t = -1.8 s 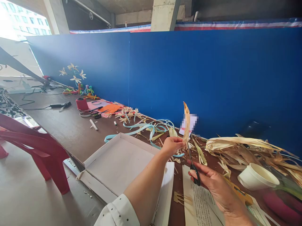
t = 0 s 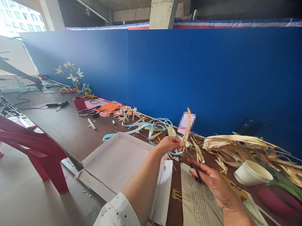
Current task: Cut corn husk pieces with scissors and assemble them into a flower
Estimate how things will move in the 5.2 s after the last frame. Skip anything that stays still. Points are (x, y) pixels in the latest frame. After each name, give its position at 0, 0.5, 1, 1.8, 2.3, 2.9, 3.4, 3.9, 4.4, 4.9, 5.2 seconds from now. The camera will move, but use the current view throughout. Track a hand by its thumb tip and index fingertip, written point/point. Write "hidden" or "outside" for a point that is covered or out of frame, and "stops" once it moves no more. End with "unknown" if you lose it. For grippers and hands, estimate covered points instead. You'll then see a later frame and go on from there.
black-handled scissors: (192, 163) (192, 161) (194, 160) (194, 159) (195, 160) (194, 163) (194, 163) (196, 164) (198, 158) (193, 153) (198, 144)
long dried corn husk: (188, 127) (192, 133) (197, 135) (198, 134) (199, 134) (209, 136) (214, 138) (218, 141) (221, 151) hidden hidden
small corn husk piece: hidden hidden hidden hidden hidden hidden hidden hidden (188, 150) (185, 143) (189, 146)
left hand: (185, 146)/(181, 146) (186, 149)/(182, 148) (187, 152)/(185, 151) (188, 152)/(185, 151) (186, 151)/(184, 151) (185, 153)/(184, 152) unknown
right hand: (193, 168)/(188, 160) (198, 164)/(191, 159) (193, 162)/(190, 163) (191, 161)/(192, 169) (193, 162)/(190, 164) (192, 166)/(188, 159) (193, 166)/(188, 159) (194, 166)/(188, 161) (193, 161)/(192, 161) (189, 157)/(195, 155) (191, 149)/(197, 140)

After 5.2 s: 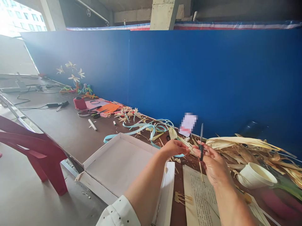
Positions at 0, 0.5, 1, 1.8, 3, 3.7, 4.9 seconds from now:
black-handled scissors: (201, 146) (201, 147) (203, 149) (214, 152) (214, 152) (213, 151) (212, 154)
small corn husk piece: (192, 148) (192, 149) (195, 151) (199, 151) (201, 153) (198, 150) (201, 153)
left hand: (193, 151)/(188, 151) (194, 154)/(191, 153) (195, 155)/(192, 154) (199, 155)/(200, 148) (203, 151)/(199, 151) (200, 147)/(194, 149) (203, 152)/(198, 153)
right hand: (195, 151)/(199, 142) (193, 151)/(197, 142) (195, 153)/(199, 143) (205, 150)/(211, 145) (205, 151)/(210, 146) (203, 152)/(208, 146) (203, 150)/(204, 147)

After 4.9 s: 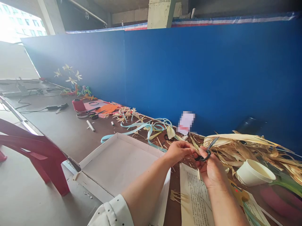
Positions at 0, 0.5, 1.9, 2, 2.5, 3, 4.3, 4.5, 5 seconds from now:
black-handled scissors: (208, 151) (207, 149) (199, 150) (195, 151) (188, 153) (202, 148) (208, 151) stops
small corn husk piece: (196, 151) (193, 150) (188, 143) (186, 142) (183, 138) (194, 145) (196, 152) stops
left hand: (197, 149)/(193, 151) (195, 147)/(190, 149) (191, 141)/(188, 142) (189, 140)/(187, 141) (186, 137)/(182, 138) (195, 147)/(191, 143) (194, 148)/(195, 148) (198, 152)/(196, 153) (198, 157)/(196, 157)
right hand: (199, 148)/(201, 145) (197, 150)/(201, 144) (192, 149)/(193, 145) (190, 150)/(189, 147) (185, 154)/(183, 153) (194, 149)/(197, 142) (198, 150)/(203, 144) stops

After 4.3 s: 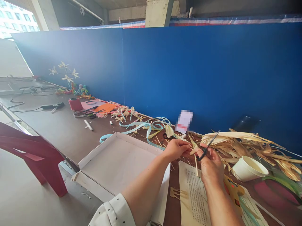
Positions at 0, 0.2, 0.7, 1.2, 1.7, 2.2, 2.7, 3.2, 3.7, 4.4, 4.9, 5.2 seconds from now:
black-handled scissors: (206, 149) (208, 149) (207, 149) (206, 148) (193, 149) (187, 150) stops
small corn husk piece: (194, 149) (197, 149) (195, 149) (195, 149) (185, 140) (182, 137) stops
left hand: (193, 146)/(194, 146) (197, 150)/(194, 151) (196, 154)/(194, 154) (198, 151)/(193, 151) (188, 139)/(185, 143) (184, 137)/(182, 140) (183, 138)/(181, 140) stops
right hand: (196, 147)/(202, 142) (198, 147)/(203, 143) (197, 147)/(203, 142) (195, 148)/(202, 142) (189, 148)/(186, 148) (183, 151)/(181, 148) (182, 152)/(180, 148) (181, 152)/(179, 148) (180, 152)/(178, 148) (179, 154)/(178, 149) stops

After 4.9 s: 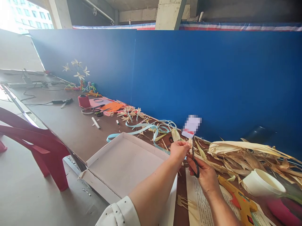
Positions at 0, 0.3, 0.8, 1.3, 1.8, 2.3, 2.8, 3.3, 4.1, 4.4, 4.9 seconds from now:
black-handled scissors: (193, 158) (194, 158) (194, 158) (201, 156) (217, 157) (216, 158) (217, 159) (204, 167) (211, 159) stops
small corn husk piece: (190, 143) (190, 143) (191, 144) (196, 148) (203, 153) (206, 156) (203, 157) (197, 153) (202, 158) stops
right hand: (188, 159)/(186, 155) (187, 161)/(186, 156) (188, 161)/(186, 156) (194, 156)/(194, 152) (206, 155)/(209, 150) (205, 156)/(209, 151) (204, 156)/(208, 151) (198, 170)/(195, 161) (201, 161)/(203, 153) stops

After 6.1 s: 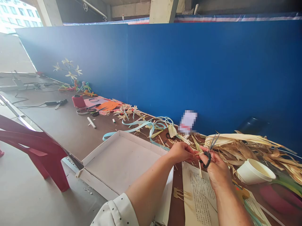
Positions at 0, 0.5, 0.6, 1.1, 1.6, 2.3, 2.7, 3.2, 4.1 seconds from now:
left hand: (200, 158)/(193, 155) (200, 156)/(196, 155) (199, 155)/(195, 154) (198, 155)/(194, 154) (194, 154)/(193, 152) (195, 155)/(193, 152) (199, 159)/(196, 155) (195, 155)/(193, 155) (195, 153)/(194, 154)

